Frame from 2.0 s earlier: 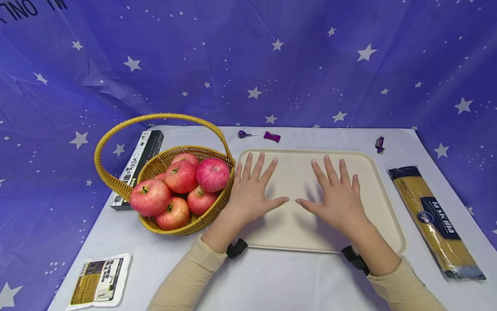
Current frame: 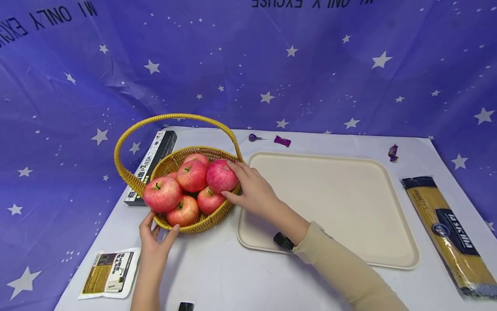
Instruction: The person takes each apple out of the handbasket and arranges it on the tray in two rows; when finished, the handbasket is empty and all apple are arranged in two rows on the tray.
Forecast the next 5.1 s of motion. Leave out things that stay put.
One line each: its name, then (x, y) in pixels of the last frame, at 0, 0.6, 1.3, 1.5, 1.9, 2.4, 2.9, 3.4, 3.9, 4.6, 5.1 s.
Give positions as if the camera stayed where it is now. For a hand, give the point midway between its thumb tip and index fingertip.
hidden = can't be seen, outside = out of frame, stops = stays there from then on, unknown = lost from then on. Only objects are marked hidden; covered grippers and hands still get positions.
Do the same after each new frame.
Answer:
dark pink-red apple: (221, 176) (223, 174) (333, 157) (367, 156) (373, 163) (373, 168) stops
red apple: (193, 176) (193, 176) (193, 176) (193, 176) (193, 176) (193, 176) (193, 176) (193, 176) (198, 175) (199, 170) (249, 171)
right hand: (223, 178) (220, 174) (331, 159) (363, 157) (373, 164) (372, 165) (341, 152) (252, 169) (198, 175) (195, 170) (246, 170)

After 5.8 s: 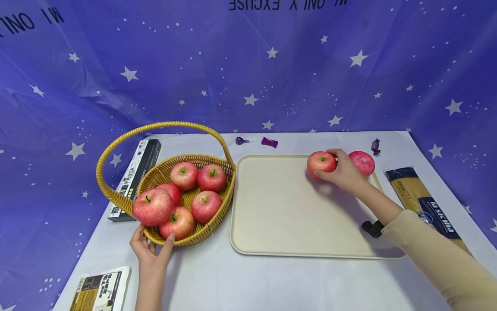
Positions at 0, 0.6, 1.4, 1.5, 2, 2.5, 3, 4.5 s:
red apple: (153, 207) (153, 207) (153, 207) (153, 207) (153, 208) (154, 207) (189, 185) (284, 162)
right hand: (322, 162) (322, 161) (236, 172) (217, 180) (152, 208) (152, 204) (188, 184) (285, 160)

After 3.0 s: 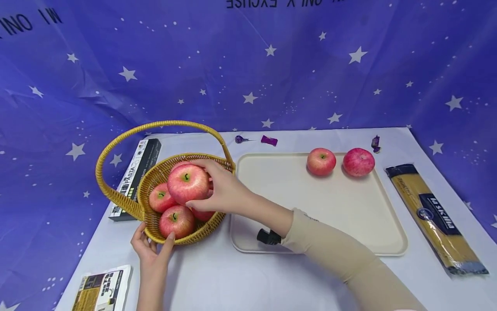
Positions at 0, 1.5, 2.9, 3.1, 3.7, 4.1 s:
red apple: (188, 184) (284, 161) stops
red apple: (204, 212) (204, 212) (204, 212) (204, 212) (203, 205) (202, 202)
right hand: (187, 183) (284, 159) (218, 189) (201, 198) (196, 208) (194, 204)

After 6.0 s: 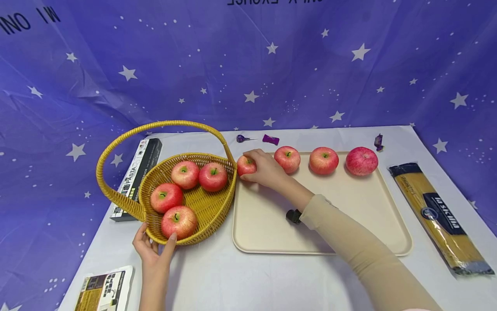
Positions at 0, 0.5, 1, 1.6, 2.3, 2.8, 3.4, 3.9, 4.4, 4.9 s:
red apple: (213, 177) (213, 177) (213, 177) (208, 177) (204, 179) (228, 176) (358, 169) (371, 196) (369, 194) (375, 193)
right hand: (241, 165) (235, 159) (218, 168) (202, 173) (198, 180) (221, 175) (351, 170) (370, 196) (368, 193) (355, 181)

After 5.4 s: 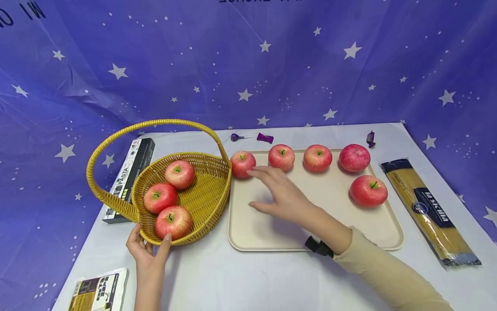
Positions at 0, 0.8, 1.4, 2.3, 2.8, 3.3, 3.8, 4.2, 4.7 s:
red-yellow apple: (174, 223) (170, 223) (195, 198) (328, 191) stops
right hand: (249, 188) (166, 224) (193, 198) (328, 188) (321, 187) (251, 179) (183, 175) (174, 173) (185, 174)

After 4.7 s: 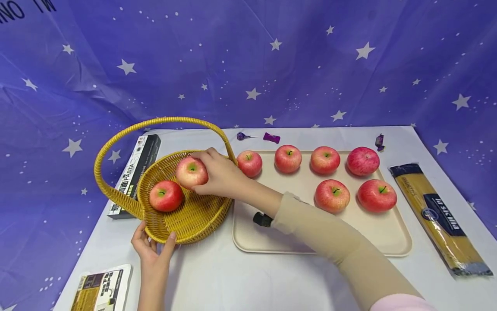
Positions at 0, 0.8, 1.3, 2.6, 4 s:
pale red apple: (191, 173) (290, 195) (289, 194) (293, 191) (293, 191)
red apple: (166, 196) (166, 196) (166, 196) (164, 197) (246, 197)
right hand: (192, 173) (289, 194) (278, 191) (160, 196) (243, 197)

